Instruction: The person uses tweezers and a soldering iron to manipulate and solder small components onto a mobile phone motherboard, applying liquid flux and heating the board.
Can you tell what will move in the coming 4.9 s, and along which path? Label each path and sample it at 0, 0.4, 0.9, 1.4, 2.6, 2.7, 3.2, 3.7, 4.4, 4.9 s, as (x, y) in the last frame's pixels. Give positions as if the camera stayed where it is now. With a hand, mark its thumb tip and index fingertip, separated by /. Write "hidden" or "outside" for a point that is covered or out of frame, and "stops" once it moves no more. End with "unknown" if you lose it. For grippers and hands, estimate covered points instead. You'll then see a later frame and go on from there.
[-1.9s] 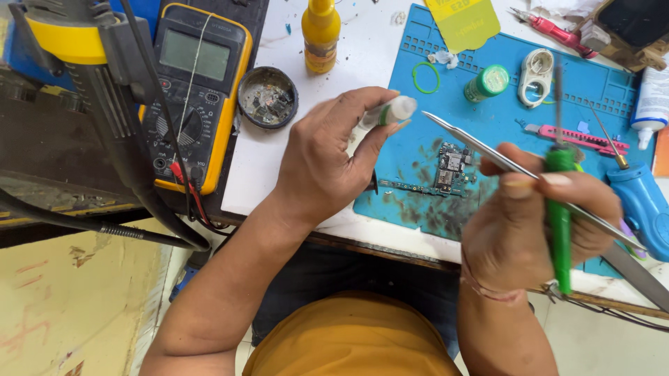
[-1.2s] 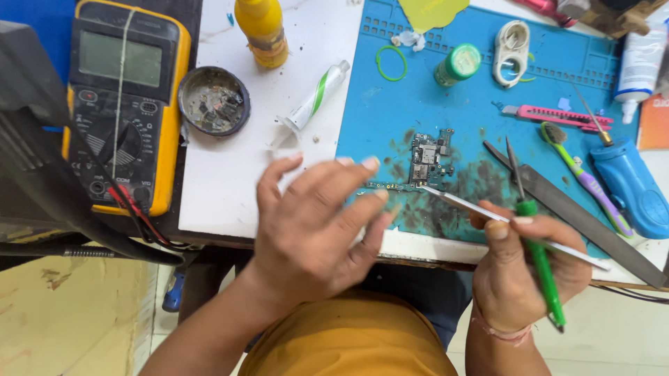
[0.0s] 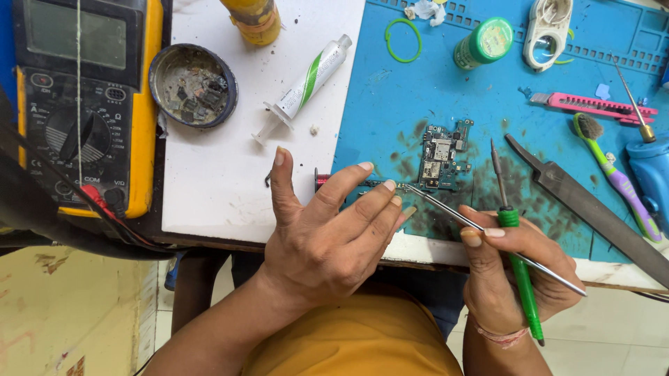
metal tweezers: (493, 238) (490, 243) (512, 242) (530, 172) (552, 136) stops
green-handled soldering iron: (515, 240) (512, 245) (543, 247) (587, 187) (575, 273) (581, 300) (615, 309) (608, 304) (647, 339) (577, 310)
left hand: (394, 215)/(397, 203) (397, 217)/(395, 201) (398, 217)/(395, 203) (412, 227)/(405, 208) (409, 232)/(402, 213) (408, 230)/(401, 212) (412, 233)/(405, 214) (410, 234)/(403, 218) (411, 231)/(402, 214) (408, 226)/(399, 209)
right hand: (470, 227)/(492, 236) (465, 232)/(486, 241) (494, 242)/(520, 250) (562, 193)/(577, 165) (562, 271)/(608, 249) (571, 273)/(599, 263) (595, 288)/(613, 287) (602, 274)/(622, 273) (620, 311)/(635, 311) (568, 289)/(572, 293)

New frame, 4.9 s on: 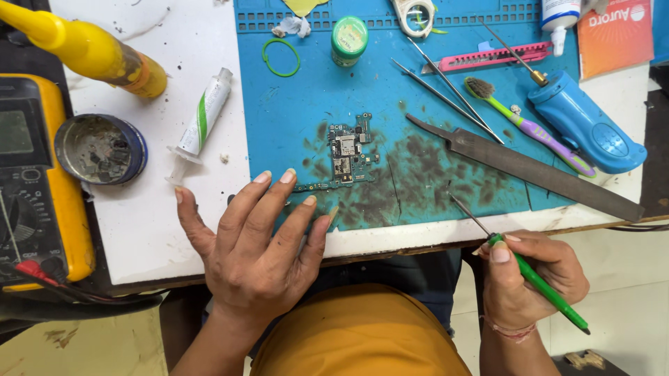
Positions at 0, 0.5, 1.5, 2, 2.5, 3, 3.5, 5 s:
green-handled soldering iron: (516, 261) (515, 259) (419, 248) (394, 243) (396, 241) (394, 242) (402, 222) (395, 251)
left hand: (324, 219)/(310, 206) (322, 219)/(309, 207) (315, 223)/(300, 204) (305, 219)/(297, 205) (296, 221)/(294, 206) (298, 219)/(296, 207) (305, 219)/(298, 206) (288, 224)/(294, 207)
right hand: (503, 243)/(512, 246) (501, 241)/(511, 243) (400, 239)/(414, 225) (377, 237)/(386, 223) (379, 233)/(392, 224) (379, 234)/(392, 222) (379, 224)/(386, 205) (385, 244)/(393, 229)

